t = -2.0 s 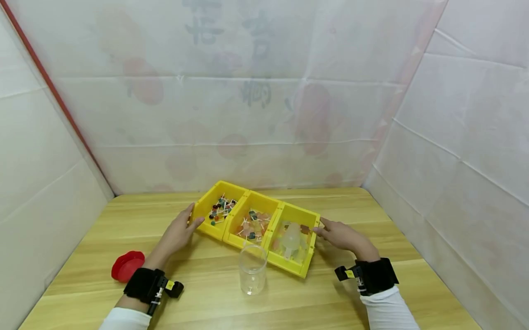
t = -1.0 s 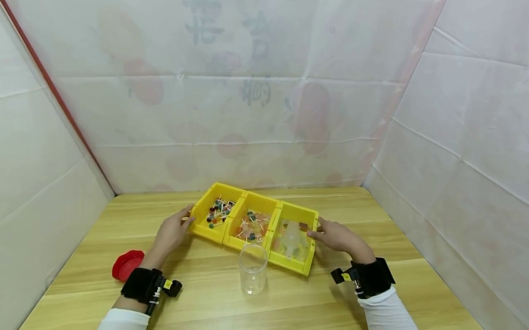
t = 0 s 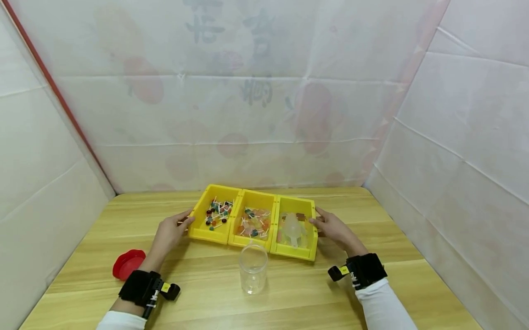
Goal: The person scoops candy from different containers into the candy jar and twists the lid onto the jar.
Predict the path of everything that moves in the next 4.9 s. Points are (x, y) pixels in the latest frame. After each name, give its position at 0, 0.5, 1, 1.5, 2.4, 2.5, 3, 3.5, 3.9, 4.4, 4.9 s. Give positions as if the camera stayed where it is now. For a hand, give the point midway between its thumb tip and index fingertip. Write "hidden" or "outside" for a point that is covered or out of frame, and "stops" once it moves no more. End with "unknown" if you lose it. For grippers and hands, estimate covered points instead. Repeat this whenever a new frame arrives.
yellow three-compartment candy bin: (254, 222) (250, 222) (244, 222) (239, 223) (237, 224) (236, 225) (235, 225) (234, 223) (234, 223) (234, 223) (240, 222)
clear plastic jar: (253, 270) (253, 270) (253, 270) (253, 270) (253, 270) (253, 270) (253, 270) (253, 270) (247, 287) (228, 292) (205, 295)
left hand: (193, 215) (193, 215) (192, 216) (191, 217) (187, 217) (185, 218) (191, 235) (210, 276) (220, 292) (206, 295) (187, 298)
right hand: (317, 213) (316, 214) (314, 218) (314, 219) (314, 223) (314, 224) (313, 231) (314, 233) (316, 234) (318, 236) (318, 238)

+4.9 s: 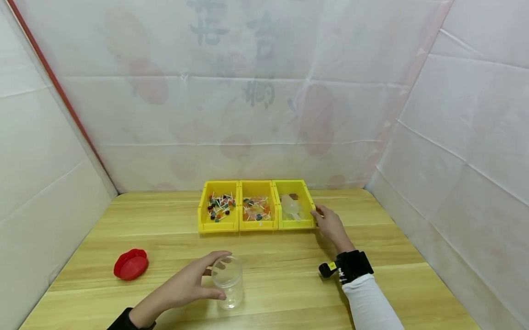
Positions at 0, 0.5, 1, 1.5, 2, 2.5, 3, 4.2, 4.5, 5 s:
translucent plastic scoop: (290, 206) (290, 206) (290, 206) (290, 206) (290, 206) (290, 207) (290, 207) (289, 202) (290, 200) (293, 196)
left hand: (233, 276) (208, 271) (192, 222) (196, 208) (201, 206) stops
right hand: (318, 209) (318, 210) (322, 204) (311, 205) (299, 214) (298, 217) (300, 216) (302, 211) (305, 210) (308, 204)

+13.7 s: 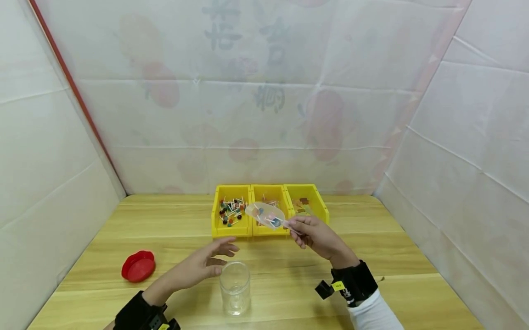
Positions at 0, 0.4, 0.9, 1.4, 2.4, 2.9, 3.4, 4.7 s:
clear plastic jar: (236, 288) (236, 288) (237, 279) (238, 278) (239, 277) (239, 277) (239, 279) (241, 282)
translucent plastic scoop: (267, 215) (266, 222) (262, 235) (261, 246) (264, 248) (266, 249) (267, 252) (279, 219)
scoopful of small lollipops: (269, 220) (270, 225) (265, 237) (265, 247) (262, 251) (255, 257) (241, 294) (243, 297)
left hand: (234, 255) (238, 281) (245, 274) (246, 273) (247, 273) (247, 273) (247, 276) (242, 267)
right hand: (293, 229) (295, 233) (292, 242) (293, 250) (294, 246) (295, 244) (296, 247) (306, 228)

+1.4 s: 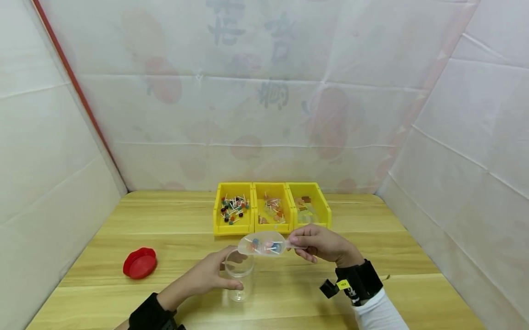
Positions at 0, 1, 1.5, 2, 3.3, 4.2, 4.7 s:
translucent plastic scoop: (264, 244) (266, 247) (268, 248) (269, 250) (282, 218) stops
scoopful of small lollipops: (267, 246) (264, 249) (257, 255) (243, 292) stops
left hand: (248, 271) (249, 271) (249, 271) (249, 274) (244, 266) (219, 217) (217, 211)
right hand: (295, 248) (296, 244) (298, 242) (299, 246) (308, 226) (294, 222) (288, 223)

